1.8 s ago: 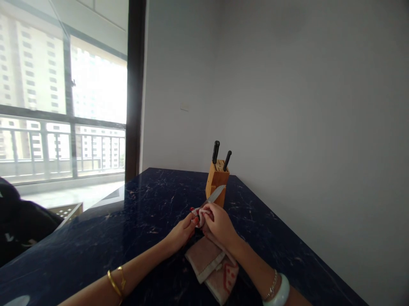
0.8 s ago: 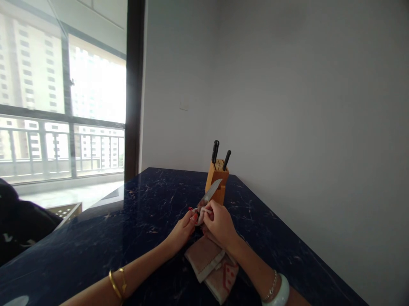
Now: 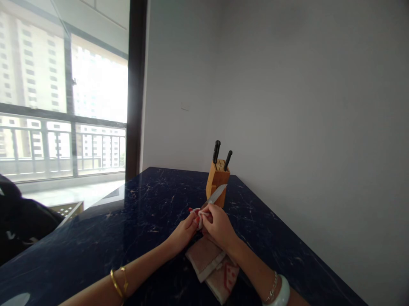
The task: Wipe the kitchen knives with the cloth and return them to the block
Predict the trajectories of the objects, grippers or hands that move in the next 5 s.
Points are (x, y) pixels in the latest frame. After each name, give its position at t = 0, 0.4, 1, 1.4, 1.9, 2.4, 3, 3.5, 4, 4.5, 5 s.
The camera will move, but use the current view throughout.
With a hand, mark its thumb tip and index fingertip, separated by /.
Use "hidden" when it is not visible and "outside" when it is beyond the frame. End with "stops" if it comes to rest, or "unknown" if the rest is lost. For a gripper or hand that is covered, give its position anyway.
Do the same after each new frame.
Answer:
steel kitchen knife with black and silver handle: (208, 202) (209, 202) (209, 202) (210, 204) (209, 211) (211, 213) (210, 213) (210, 207) stops
pink patterned cloth: (213, 258) (214, 259) (213, 257) (213, 255) (218, 246) (222, 239) (222, 241) (219, 250) (218, 255) stops
left hand: (201, 216)/(202, 222) (201, 217)/(202, 223) (201, 218)/(202, 222) (203, 219)/(202, 227) (203, 219)/(202, 230) (203, 222)/(202, 231) (203, 222)/(203, 231) (203, 218)/(202, 229) stops
right hand: (205, 214)/(204, 215) (206, 214)/(204, 216) (210, 210)/(208, 213) (212, 207)/(210, 209) (225, 198)/(224, 199) (235, 193)/(236, 195) (229, 197)/(228, 198) (212, 209)/(210, 211) (206, 216)/(204, 216) (206, 216)/(203, 216) (210, 213)/(209, 213)

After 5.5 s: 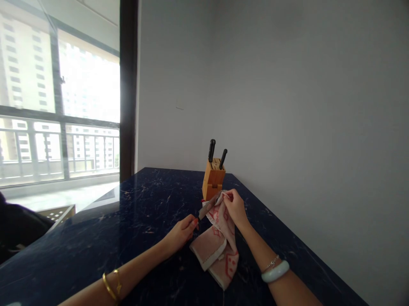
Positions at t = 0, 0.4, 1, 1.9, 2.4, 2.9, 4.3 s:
steel kitchen knife with black and silver handle: (204, 211) (205, 210) (205, 207) (201, 202) (199, 199) (200, 199) (205, 200)
pink patterned cloth: (217, 241) (218, 238) (214, 250) (213, 255) stops
left hand: (199, 218)/(199, 229) (198, 219)/(198, 230) (198, 218)/(198, 228) (195, 215)/(194, 223) (197, 217)/(192, 216) (196, 219)/(197, 216) (195, 227)/(200, 212)
right hand: (226, 195)/(225, 195) (230, 192)/(230, 193) (206, 209)/(204, 210) (205, 214)/(203, 213) (207, 208)/(206, 209) (203, 213)/(202, 213) (199, 214)/(198, 215)

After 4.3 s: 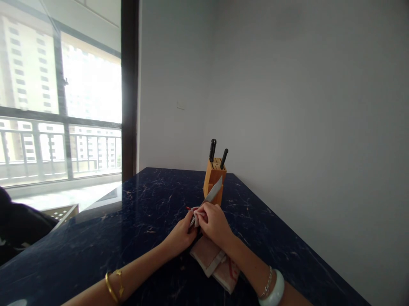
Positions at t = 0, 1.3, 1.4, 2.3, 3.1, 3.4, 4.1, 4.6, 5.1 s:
steel kitchen knife with black and silver handle: (206, 200) (202, 213) (203, 213) (183, 194) (181, 210) stops
pink patterned cloth: (213, 257) (220, 244) (221, 241) (217, 255) (217, 257) (217, 257) (218, 255) (219, 250) (219, 250)
left hand: (196, 227)/(202, 212) (195, 221)/(195, 224) (195, 221)/(195, 225) (187, 204)/(190, 204) (194, 212)/(198, 211) (196, 213)/(201, 214) (196, 213)/(201, 213) (194, 211)/(199, 212) (191, 211)/(198, 213)
right hand: (201, 214)/(199, 215) (227, 193)/(227, 194) (229, 192)/(229, 193) (207, 208)/(203, 206) (202, 216)/(199, 216) (204, 215)/(202, 215) (207, 216)/(205, 214) (210, 218)/(208, 217) (211, 218)/(209, 217)

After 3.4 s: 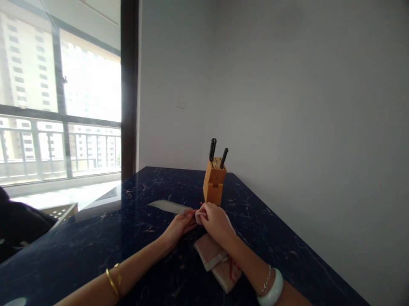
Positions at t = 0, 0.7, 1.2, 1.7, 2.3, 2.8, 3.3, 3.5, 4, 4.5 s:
left hand: (196, 212)/(200, 213) (196, 212)/(200, 212) (193, 210)/(198, 211) (191, 210)/(197, 212) (192, 210)/(198, 213) (194, 210)/(200, 215) (195, 212)/(201, 215) (196, 212)/(201, 215) (190, 206)/(189, 194) (189, 205)/(191, 207)
right hand: (203, 214)/(201, 214) (206, 215)/(204, 213) (210, 217)/(208, 216) (211, 217)/(208, 216) (204, 218)/(201, 217) (201, 219)/(201, 216) (202, 220)/(202, 218) (203, 220)/(203, 218) (200, 220)/(201, 216) (201, 224)/(202, 222)

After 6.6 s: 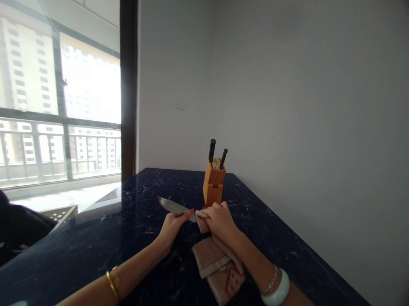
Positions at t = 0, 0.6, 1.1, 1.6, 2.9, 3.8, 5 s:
steel kitchen knife with black and silver handle: (187, 212) (188, 212) (184, 211) (183, 209) (176, 204) (184, 208) (184, 207)
left hand: (193, 211)/(195, 212) (194, 210)/(197, 211) (187, 207)/(188, 210) (187, 205)/(187, 207) (178, 200)/(177, 201) (189, 206)/(189, 209) (188, 203)/(188, 208)

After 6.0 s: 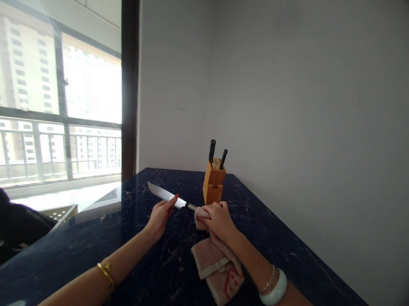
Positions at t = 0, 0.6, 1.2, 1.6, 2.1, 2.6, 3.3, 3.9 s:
steel kitchen knife with black and silver handle: (178, 201) (177, 201) (177, 201) (177, 201) (176, 200) (175, 200) (169, 198) (181, 203)
left hand: (179, 197)/(179, 201) (178, 196)/(178, 200) (178, 197)/(178, 201) (177, 197)/(177, 202) (176, 196)/(177, 198) (176, 195)/(177, 196) (169, 194)/(169, 195) (178, 198)/(179, 198)
right hand: (199, 215)/(202, 215) (199, 215)/(200, 215) (199, 216)/(200, 214) (200, 215)/(202, 215) (199, 216)/(201, 217) (199, 216)/(200, 215) (202, 217)/(203, 222) (195, 215)/(194, 202)

